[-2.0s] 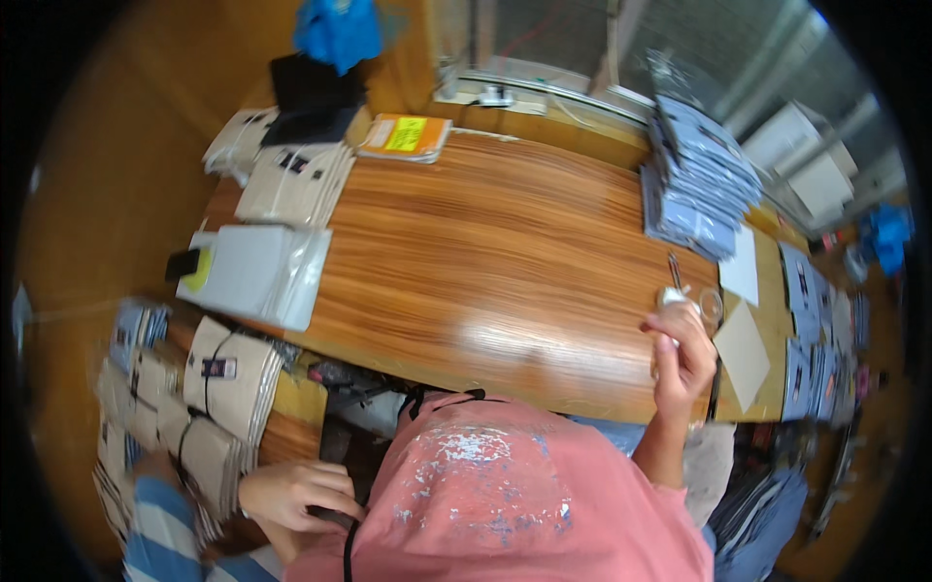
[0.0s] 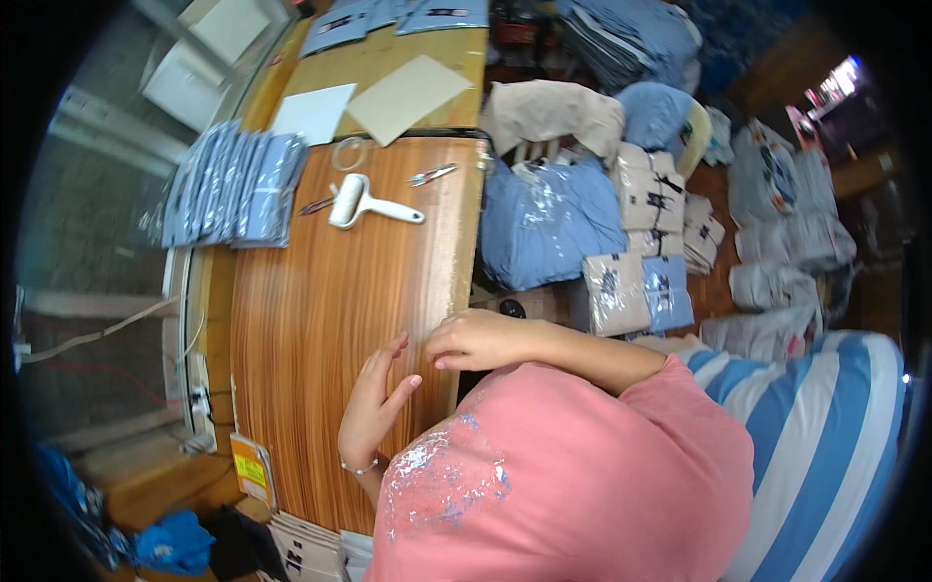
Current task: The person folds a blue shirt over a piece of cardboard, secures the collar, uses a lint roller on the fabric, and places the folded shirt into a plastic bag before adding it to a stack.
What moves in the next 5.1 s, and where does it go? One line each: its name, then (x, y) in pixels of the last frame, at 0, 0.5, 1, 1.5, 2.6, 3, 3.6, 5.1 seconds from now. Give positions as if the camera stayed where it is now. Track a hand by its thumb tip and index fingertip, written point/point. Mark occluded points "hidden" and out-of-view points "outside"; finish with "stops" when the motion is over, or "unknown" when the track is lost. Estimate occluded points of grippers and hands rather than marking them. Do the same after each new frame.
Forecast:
clear plastic bag: (542, 196) (542, 196) (539, 195) (590, 161) (397, 327) (337, 364) (367, 409) outside
left hand: (419, 381)/(404, 341) (480, 268)/(475, 245) (467, 292)/(459, 273) (464, 284)/(465, 270) (354, 336)/(357, 323) (318, 408)/(315, 398) (351, 439)/(337, 436) outside
right hand: (442, 367)/(441, 361) (563, 246)/(561, 249) (544, 213)/(550, 220) (587, 187)/(585, 183) (419, 273)/(405, 271) (359, 293)/(345, 291) (356, 330)/(326, 316) (373, 418)/(343, 425)

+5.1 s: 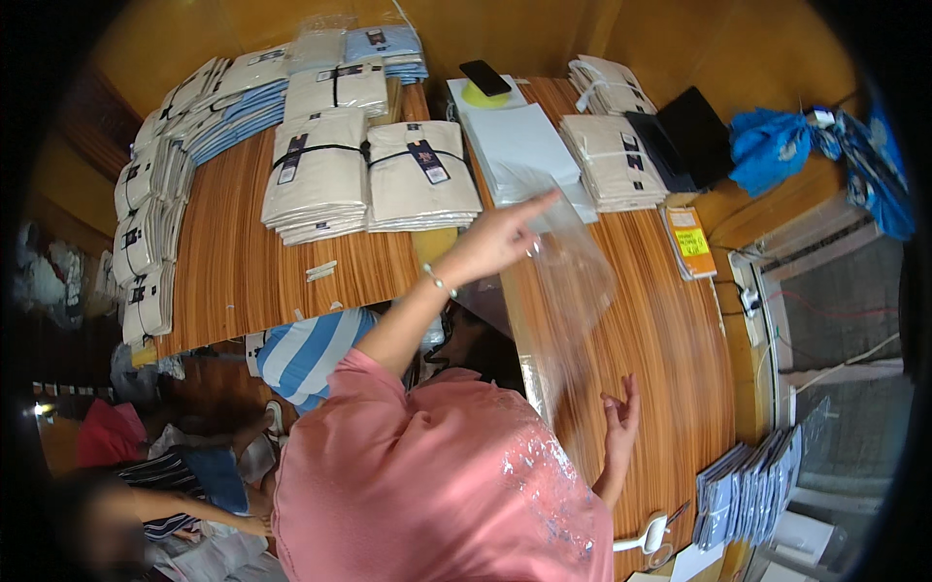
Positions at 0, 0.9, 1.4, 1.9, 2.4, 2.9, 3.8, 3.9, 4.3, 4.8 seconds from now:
clear plastic bag: (553, 262) (286, 161) (345, 101) (319, 60) (312, 53) (312, 50) (324, 44) (320, 46) stops
left hand: (532, 239)/(558, 190) (242, 136)/(239, 131) (306, 85)/(306, 79) (303, 59)/(298, 62) (325, 61)/(314, 56) (344, 59)/(336, 53) (344, 75)/(330, 74) (345, 79)/(331, 73) (339, 73)/(324, 60) (336, 74)/(321, 63)
right hand: (608, 402)/(630, 378) (575, 380)/(589, 364) (566, 289)/(578, 275) (562, 285)/(573, 276) (561, 278)/(570, 269) (561, 280)/(570, 272) (559, 287)/(571, 279) stops

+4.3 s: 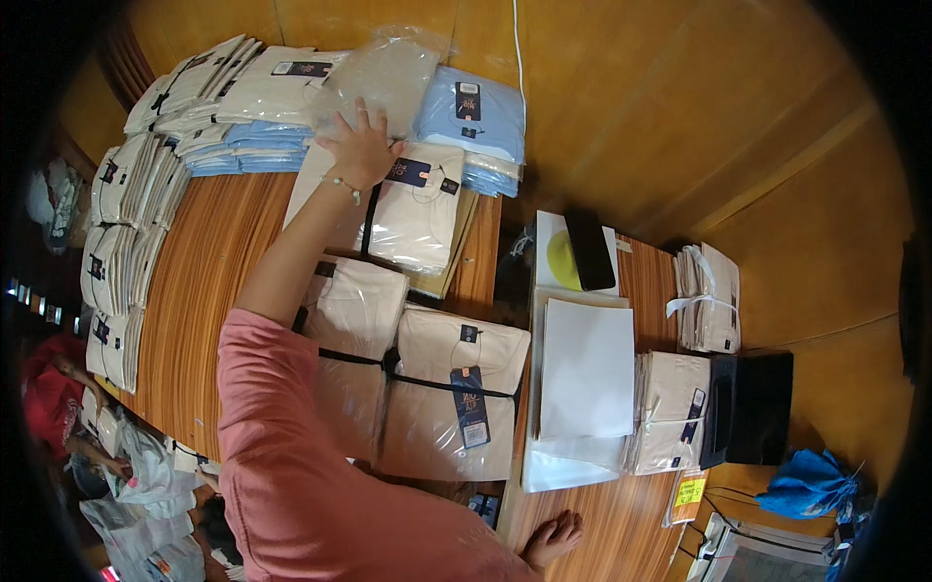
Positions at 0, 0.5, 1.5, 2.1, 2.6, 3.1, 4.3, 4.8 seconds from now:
left hand: (395, 141)/(381, 106) (390, 144)/(374, 109) outside outside outside outside outside outside
right hand: (556, 523)/(570, 514) (555, 519)/(569, 511) (518, 570)/(532, 563) outside outside outside outside outside

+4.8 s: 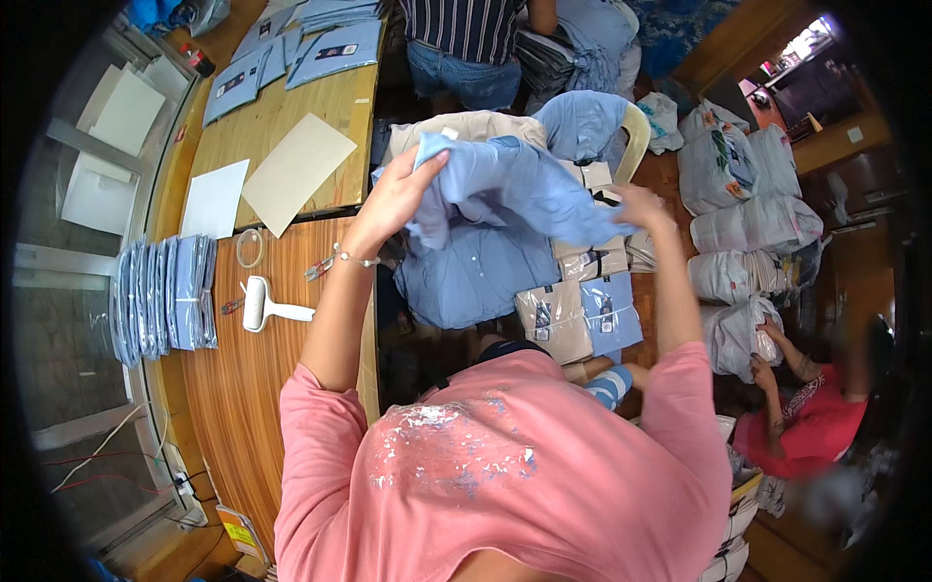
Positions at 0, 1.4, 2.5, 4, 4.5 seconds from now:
light blue long-sleeved shirt: (510, 186) (540, 143) (365, 397) (277, 452) (285, 455)
left hand: (445, 159)/(453, 155) (438, 272)/(444, 268) (235, 513)/(240, 500) (335, 521)/(321, 530) (356, 551)/(364, 562)
right hand: (618, 221)/(616, 187) (617, 257)/(617, 251) (625, 194)/(600, 136) (258, 350)/(241, 337) (260, 340)/(260, 318)

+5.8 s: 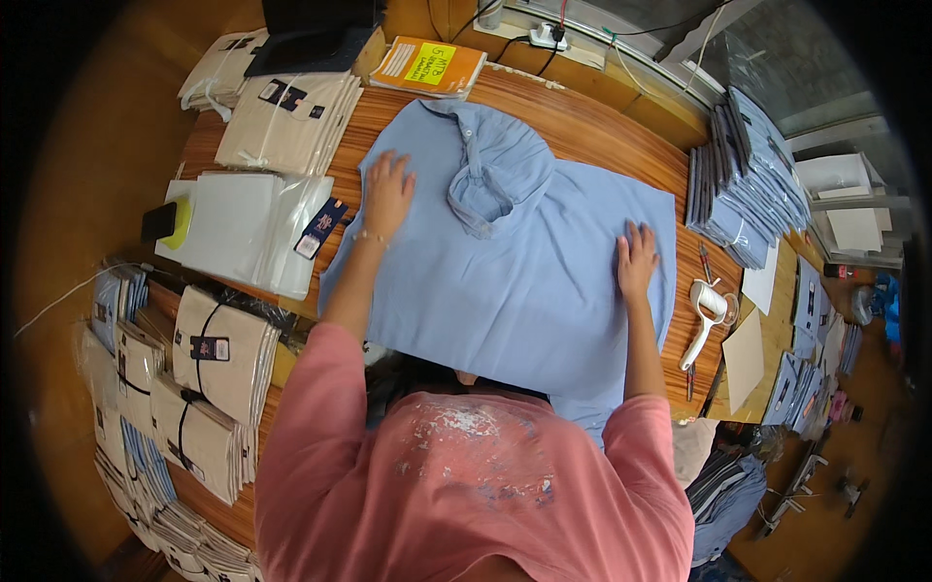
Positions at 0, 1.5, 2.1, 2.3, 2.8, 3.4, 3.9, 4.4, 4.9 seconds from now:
light blue long-sleeved shirt: (502, 262) (517, 258) stops
metal thread snips: (690, 381) (690, 381) (689, 375) (685, 376) (611, 277) (436, 228) (696, 360) (695, 371) (694, 382)
left hand: (415, 177)/(408, 156) (368, 253)/(373, 234) (388, 252)/(390, 233) (400, 240)/(404, 229) (416, 224)/(412, 219) (406, 235)/(406, 230) (487, 577)/(544, 575) outside (284, 196)/(289, 181)
right hand: (619, 240)/(633, 223) (635, 316)/(658, 301) (688, 386)/(700, 384) (683, 376)/(690, 380) (610, 287)/(621, 277) (440, 235)/(453, 222) (694, 347)/(699, 353) (714, 356)/(724, 363) (597, 287)/(598, 275)

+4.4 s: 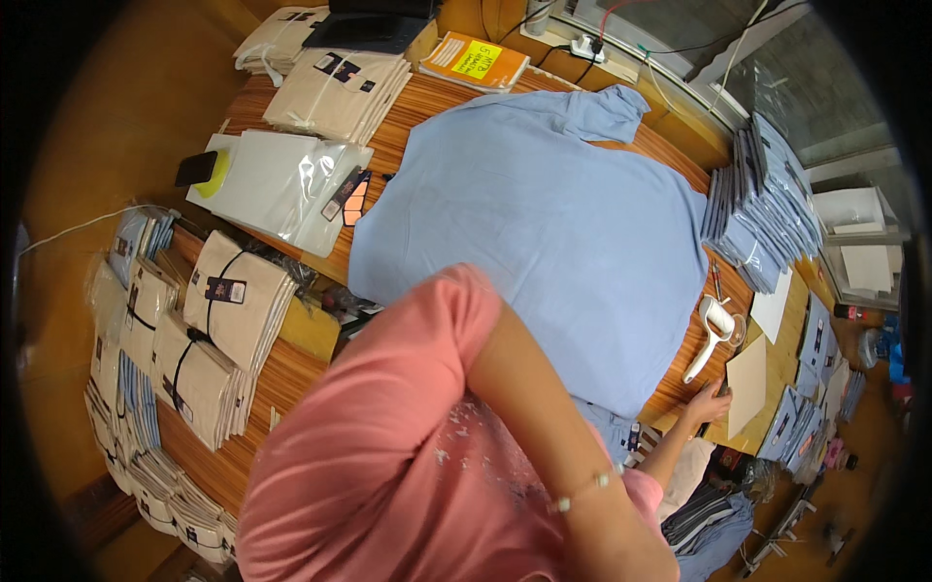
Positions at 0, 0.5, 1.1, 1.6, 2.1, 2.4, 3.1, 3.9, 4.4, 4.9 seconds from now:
light blue long-sleeved shirt: (542, 240) (542, 240) (542, 240) (542, 240) (542, 240) (542, 240) (542, 240) (542, 240) (540, 256) (537, 261)
tan cardboard sheet: hidden hidden hidden (384, 157) (514, 237) (483, 218) (462, 210) (455, 209) stops
left hand: outside (328, 154)/(335, 141) (297, 202)/(291, 189) (278, 186)/(295, 174) (395, 214)/(396, 197) (363, 198)/(362, 181) (429, 257)/(434, 225) (423, 274)/(429, 259) (442, 308)/(450, 311) (379, 297)/(382, 286)
right hand: (719, 378)/(728, 387) (611, 285)/(614, 274) (519, 270)/(517, 264) (504, 221)/(508, 202) (553, 261)/(562, 248) (516, 236)/(524, 226) (509, 240)/(524, 212) (526, 260)/(536, 238) (609, 423)/(624, 409) (642, 417)/(648, 402)

